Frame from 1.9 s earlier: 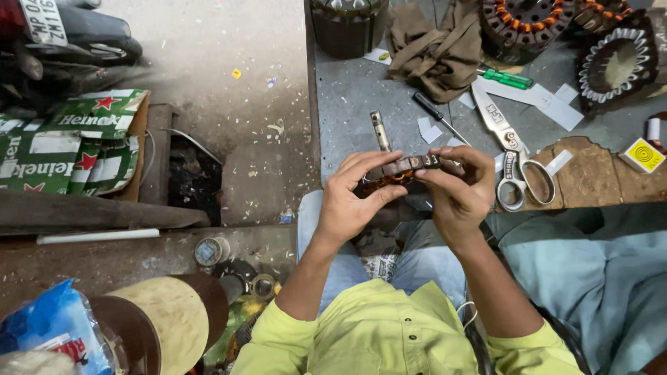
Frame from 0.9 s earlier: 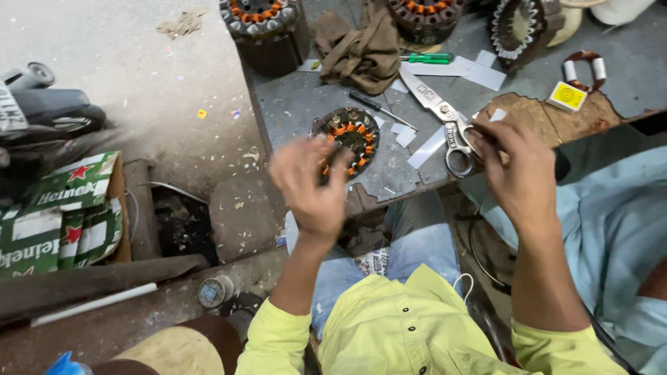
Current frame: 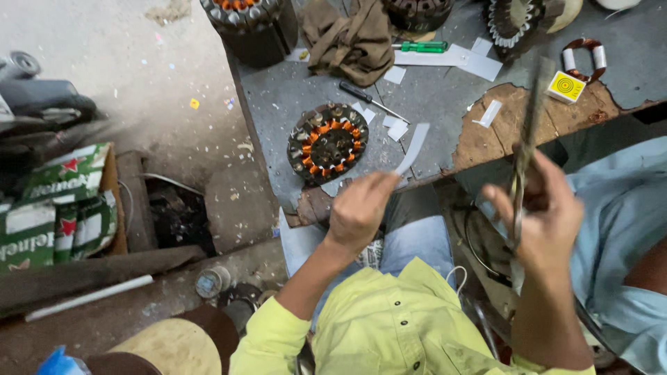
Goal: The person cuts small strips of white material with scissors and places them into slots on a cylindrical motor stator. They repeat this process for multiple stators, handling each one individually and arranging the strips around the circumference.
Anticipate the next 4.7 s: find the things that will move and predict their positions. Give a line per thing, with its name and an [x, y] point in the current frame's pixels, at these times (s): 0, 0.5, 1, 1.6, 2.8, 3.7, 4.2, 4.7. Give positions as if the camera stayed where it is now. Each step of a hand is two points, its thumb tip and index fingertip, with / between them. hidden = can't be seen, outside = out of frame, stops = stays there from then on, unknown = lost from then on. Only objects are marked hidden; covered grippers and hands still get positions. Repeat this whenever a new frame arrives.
flat stator with orange windings and shaft: [328, 143] [328, 143] [328, 143] [328, 143] [339, 151] [344, 164] stops
large metal scissors: [524, 151] [438, 225] [434, 218] [446, 123] [429, 107] stops
long white insulation strip: [414, 149] [436, 147] [430, 145] [409, 123] stops
small white insulation piece: hidden hidden hidden [404, 174] [387, 168] [359, 165] stops
left hand: [392, 183]/[394, 171] [399, 167]/[396, 152] [402, 161]/[395, 144] [396, 179]/[400, 166] [342, 166]/[330, 137] [347, 181]/[334, 151] stops
right hand: [487, 193]/[523, 153] [444, 275]/[439, 220] [431, 256]/[433, 209] [434, 167]/[464, 119] [398, 173]/[400, 165] [367, 170]/[370, 161] [369, 176]/[356, 170] [369, 178]/[355, 171]

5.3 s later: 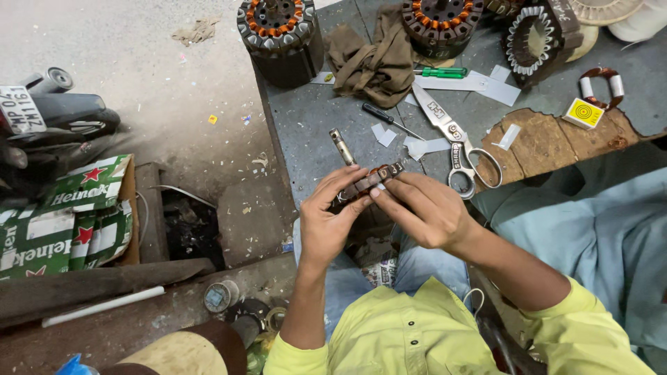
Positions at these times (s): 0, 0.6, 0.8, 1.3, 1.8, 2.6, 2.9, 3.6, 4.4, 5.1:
flat stator with orange windings and shaft: [365, 186] [366, 185] [366, 183] [366, 183] [368, 184] [368, 182] [366, 186] [373, 218] [368, 213] [365, 209]
left hand: [369, 200]/[362, 172] [372, 200]/[361, 172] [371, 199]/[361, 170] [372, 199]/[361, 169] [372, 200]/[363, 171] [371, 197]/[362, 170] [371, 200]/[361, 171] [391, 233]/[362, 211] [389, 227]/[355, 201] [390, 223]/[354, 201]
right hand: [394, 209]/[377, 187] [394, 201]/[379, 187] [396, 204]/[378, 185] [397, 198]/[378, 184] [399, 200]/[380, 186] [398, 198]/[380, 182] [383, 190]/[396, 149] [391, 219]/[398, 204] [386, 219]/[392, 192] [388, 205]/[393, 192]

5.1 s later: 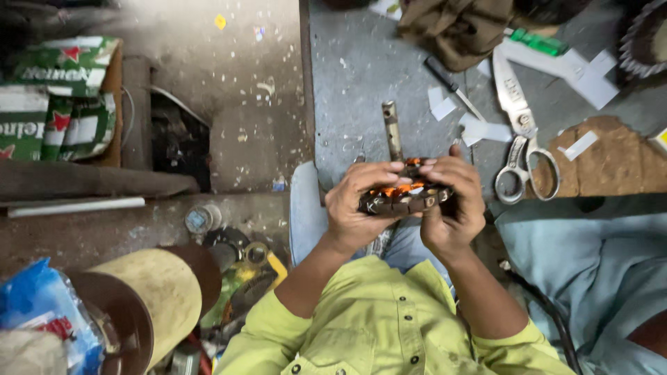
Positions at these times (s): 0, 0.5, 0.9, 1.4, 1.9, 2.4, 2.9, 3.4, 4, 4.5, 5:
flat stator with orange windings and shaft: [404, 193] [399, 160] [406, 150] [401, 145] [394, 124] [406, 127] stops
large metal scissors: [523, 122] [523, 122] [523, 122] [523, 122] [523, 122] [524, 119] [579, 128] [551, 125] [529, 190] [512, 197] [498, 242]
long white insulation strip: [493, 131] [493, 131] [493, 131] [493, 131] [493, 131] [493, 131] [493, 131] [493, 131] [491, 176] [478, 175] [520, 143]
left hand: [420, 209]/[389, 176] [404, 167]/[376, 129] [410, 168]/[402, 131] [405, 159]/[402, 132] [388, 115]/[381, 88] [479, 172]/[489, 134] outside outside [447, 215]/[473, 179] [436, 213]/[451, 195] [480, 159]/[486, 138]
right hand: [425, 190]/[435, 176] [410, 167]/[428, 135] [428, 150]/[430, 150] [430, 149]/[423, 150] [517, 166]/[530, 135] [527, 171]/[549, 119] [530, 169]/[576, 136] [518, 155]/[564, 124] [488, 206]/[531, 175] [468, 209]/[512, 173] [465, 280]/[499, 231]

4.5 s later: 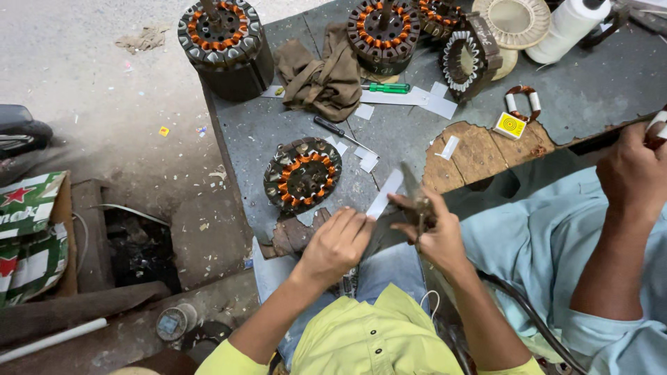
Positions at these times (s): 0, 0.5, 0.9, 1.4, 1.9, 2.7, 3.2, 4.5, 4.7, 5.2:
flat stator with orange windings and shaft: [302, 175] [302, 175] [302, 175] [302, 175] [302, 175] [302, 175] [320, 181] [330, 191] stops
large metal scissors: [420, 204] [428, 245] [408, 245] [410, 245] [424, 182] [395, 141] stops
long white insulation strip: [385, 195] [399, 161] [403, 173] [394, 167] [376, 163] stops
small white insulation piece: hidden hidden hidden hidden [381, 198] [395, 205] [373, 197] [340, 195] stops
left hand: [364, 237]/[370, 218] [375, 182]/[376, 165] [382, 187]/[376, 169] [381, 184]/[376, 167] [377, 202]/[380, 188] [328, 198]/[292, 180] [320, 190]/[308, 164] [333, 203]/[325, 177] stops
right hand: [395, 226]/[414, 186] [417, 289]/[431, 236] [412, 285]/[404, 232] [404, 275]/[408, 230] [420, 220]/[432, 174] [401, 206]/[400, 197] [381, 199]/[384, 188] [349, 202]/[339, 197] [348, 203]/[337, 198] [347, 206]/[332, 196]

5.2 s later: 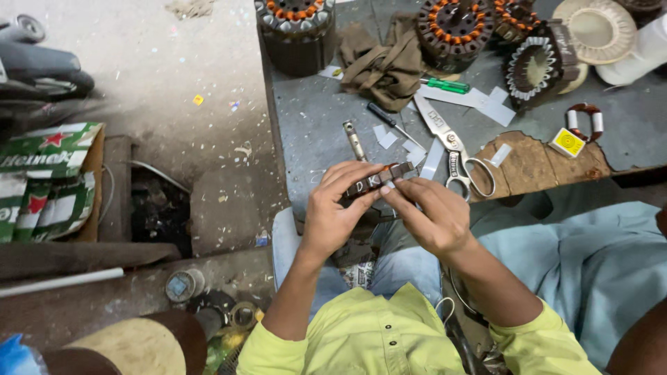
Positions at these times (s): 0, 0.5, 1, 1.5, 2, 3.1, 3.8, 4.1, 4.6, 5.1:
flat stator with orange windings and shaft: [376, 181] [376, 182] [374, 183] [378, 212] [378, 214] [373, 187] [368, 171] [373, 170] [358, 157] [358, 156]
left hand: [378, 194]/[375, 167] [378, 197]/[376, 167] [381, 199]/[374, 167] [391, 224]/[366, 193] [392, 225]/[368, 200] [384, 201]/[373, 175] [373, 188]/[361, 154] [372, 185]/[365, 158] [358, 150]/[352, 132] [433, 207]/[427, 183]
right hand: [397, 197]/[386, 184] [401, 192]/[386, 183] [392, 189]/[408, 162] [392, 221]/[402, 196] [393, 218]/[402, 199] [385, 192]/[394, 153] [388, 170]/[388, 167] [388, 172]/[387, 168] [423, 155]/[415, 135] [457, 189]/[465, 153]

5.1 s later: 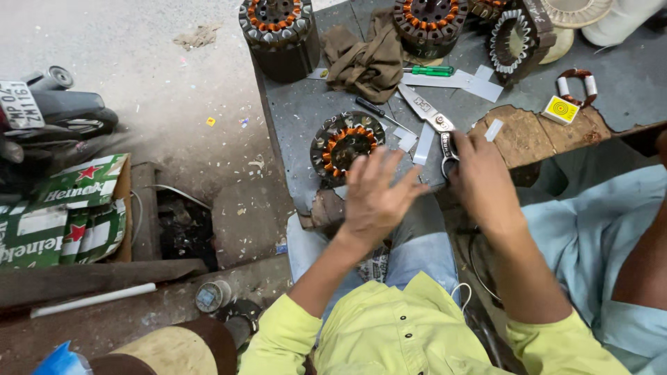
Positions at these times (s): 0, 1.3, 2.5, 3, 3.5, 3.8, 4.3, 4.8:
flat stator with orange windings and shaft: [347, 147] [347, 147] [347, 147] [347, 147] [347, 147] [353, 143] [360, 165] [363, 170]
large metal scissors: [441, 124] [448, 235] [462, 173] [435, 125] [430, 128] stops
long white insulation strip: [423, 144] [443, 157] [425, 150] stops
small white insulation piece: hidden hidden [418, 176] [412, 185] [436, 184] [423, 170] [374, 169] [372, 170]
left hand: [429, 187]/[419, 164] [418, 170]/[414, 155] [417, 177]/[418, 165] [406, 189]/[408, 174] [389, 175]/[368, 152] [350, 140]/[345, 125] [363, 179]/[350, 152] [367, 183]/[353, 156]
right hand: [454, 168]/[456, 132] [448, 278]/[449, 226] [458, 217]/[474, 174] [443, 163]/[445, 129] [442, 185]/[442, 174] [426, 173]/[430, 152] [382, 180]/[378, 171] [383, 178]/[380, 169]

